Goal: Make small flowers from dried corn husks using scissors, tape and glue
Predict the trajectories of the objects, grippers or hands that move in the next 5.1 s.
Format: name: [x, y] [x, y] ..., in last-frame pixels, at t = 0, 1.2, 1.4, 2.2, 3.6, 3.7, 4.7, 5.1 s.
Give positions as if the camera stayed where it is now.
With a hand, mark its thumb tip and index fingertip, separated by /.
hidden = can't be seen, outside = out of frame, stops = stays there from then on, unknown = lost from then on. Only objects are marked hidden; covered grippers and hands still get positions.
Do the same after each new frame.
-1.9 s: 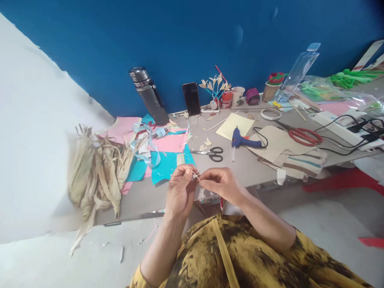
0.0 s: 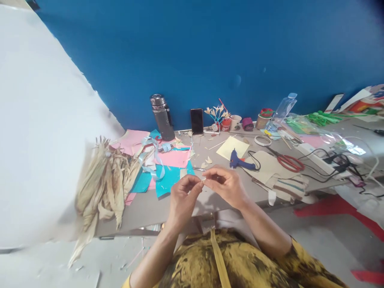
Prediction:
thin corn husk stem: [203, 179] [209, 171] [211, 173] [218, 175] hidden hidden hidden [210, 155]
three-pointed corn husk petal piece: [204, 165] [204, 165] [204, 165] [204, 165] [215, 158] [215, 160] [213, 158] [223, 151]
left hand: [203, 181]/[201, 186] [214, 179]/[211, 182] [213, 179]/[210, 183] [217, 179]/[214, 185] [221, 160]/[215, 162] [219, 161]/[213, 164] [215, 162]/[212, 167] [213, 162]/[209, 167]
right hand: [205, 180]/[203, 177] [210, 174]/[209, 175] [211, 176]/[211, 180] [219, 176]/[218, 178] [222, 157]/[222, 160] [218, 159]/[217, 161] [215, 161]/[217, 165] [222, 154]/[223, 158]

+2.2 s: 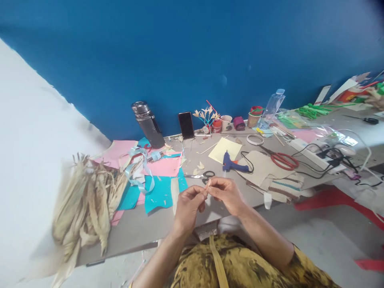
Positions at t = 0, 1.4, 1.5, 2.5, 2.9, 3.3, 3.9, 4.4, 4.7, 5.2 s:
thin corn husk stem: [208, 186] hidden hidden hidden [197, 166] hidden hidden hidden hidden hidden
three-pointed corn husk petal piece: [196, 171] [206, 166] [206, 168] [203, 166] [212, 158] [202, 166] [202, 168] [203, 168] [203, 168] [194, 165]
left hand: [207, 191]/[205, 197] [208, 171]/[203, 173] [206, 172]/[202, 174] [202, 173]/[201, 178] [200, 174]/[197, 179] [202, 177]/[199, 176] [201, 177]/[200, 178] [203, 178]/[202, 179] [203, 177]/[199, 176] [195, 171]/[191, 173]
right hand: [207, 188]/[208, 190] [210, 167]/[211, 169] [206, 169]/[206, 171] [202, 173]/[205, 176] [209, 164]/[211, 168] [203, 170]/[205, 175] [201, 174]/[205, 180] [203, 173]/[206, 178] [202, 174]/[204, 178] [203, 173]/[203, 173]

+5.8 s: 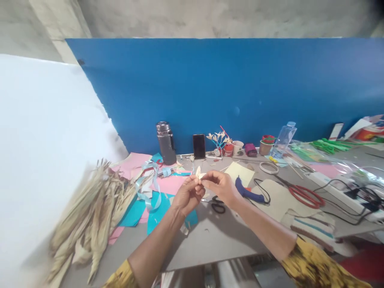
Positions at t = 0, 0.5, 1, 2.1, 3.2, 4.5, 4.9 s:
three-pointed corn husk petal piece: [200, 174] [203, 174] [206, 176] [207, 178] [205, 177] [201, 176] [206, 177]
left hand: [200, 180]/[196, 181] [203, 179]/[201, 181] [205, 180]/[202, 183] [207, 180]/[204, 184] [206, 181]/[202, 182] [204, 180]/[201, 183] [208, 184]/[206, 186]
right hand: [201, 183]/[203, 182] [205, 179]/[205, 181] [206, 181]/[207, 182] [206, 182]/[208, 183] [205, 183]/[207, 183] [209, 179]/[210, 179] [209, 177]/[209, 180]

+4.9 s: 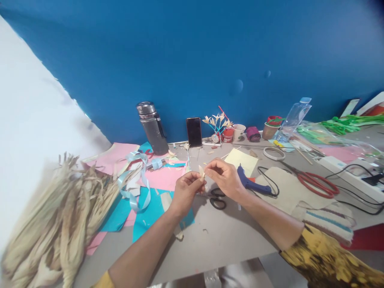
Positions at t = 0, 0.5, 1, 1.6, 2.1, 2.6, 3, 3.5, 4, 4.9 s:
thin corn husk stem: hidden hidden hidden hidden hidden hidden hidden [201, 174] [209, 213] [209, 213]
three-pointed corn husk petal piece: [202, 170] [204, 172] [197, 168] [200, 170] [201, 170] [200, 171] [198, 171] [205, 165] [201, 171] [189, 171]
left hand: [205, 179]/[202, 181] [207, 179]/[205, 182] [200, 174]/[197, 179] [201, 176]/[200, 182] [202, 177]/[199, 181] [201, 176]/[200, 181] [200, 175]/[199, 181] [202, 177]/[201, 179] [201, 180]/[201, 181] [190, 173]/[185, 174]
right hand: [206, 171]/[206, 173] [205, 169]/[209, 172] [208, 165]/[209, 169] [202, 177]/[205, 179] [202, 177]/[205, 180] [202, 176]/[205, 181] [202, 177]/[203, 179] [206, 168]/[210, 174] [206, 172]/[207, 178] [223, 195]/[223, 196]

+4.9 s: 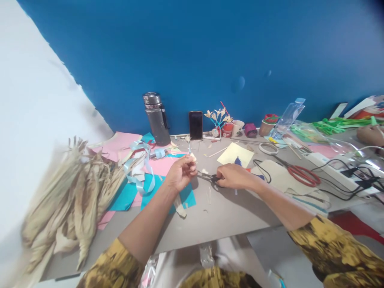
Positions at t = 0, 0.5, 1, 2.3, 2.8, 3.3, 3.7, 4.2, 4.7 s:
black-handled scissors: [212, 178] [211, 169] [206, 174] [207, 172] [217, 164] [221, 165] [222, 164] [234, 200] [227, 183]
three-pointed corn husk petal piece: [193, 158] [191, 155] [192, 156] [193, 157] [200, 165] [209, 171] [208, 167] [201, 162] [206, 165]
left hand: [194, 159]/[189, 160] [193, 157]/[189, 159] [194, 158]/[191, 159] [194, 158]/[191, 160] [201, 162]/[199, 167] [205, 169]/[207, 165] [210, 170]/[207, 171] [201, 163]/[199, 165] [205, 165]/[200, 169]
right hand: [221, 182]/[221, 182] [211, 176]/[214, 181] [203, 184]/[210, 185] [204, 176]/[211, 184] [224, 164]/[221, 176] [229, 161]/[221, 177] [230, 161]/[220, 177] [237, 211]/[240, 205] [230, 187]/[227, 197]

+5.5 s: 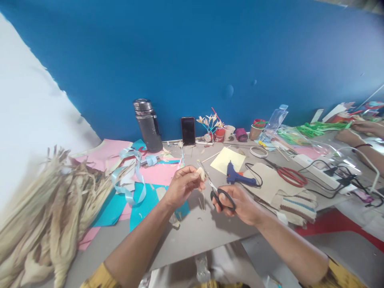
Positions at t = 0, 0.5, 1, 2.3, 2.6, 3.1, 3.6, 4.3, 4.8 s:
black-handled scissors: [216, 192] [215, 193] [223, 182] [203, 160] stops
three-pointed corn husk petal piece: [201, 174] [200, 174] [201, 172] [179, 159] [197, 175] [213, 170] [226, 171] [219, 176] [206, 178]
small corn husk petal piece: [205, 177] [205, 177] [205, 177] [205, 177] [205, 177] [205, 177] [205, 177] [205, 173] [154, 149]
left hand: [201, 175]/[197, 178] [200, 175]/[196, 179] [201, 173]/[198, 178] [178, 164]/[173, 168] [195, 178]/[190, 181] [204, 165]/[202, 169] [203, 179]/[204, 178] [203, 176]/[202, 178] [160, 155]/[153, 158]
right hand: [218, 196]/[215, 207] [217, 198]/[218, 207] [222, 188]/[223, 198] [206, 156]/[208, 157] [199, 173]/[198, 171] [220, 169]/[222, 173] [229, 172]/[229, 174] [224, 175]/[221, 176] [214, 179]/[209, 178]

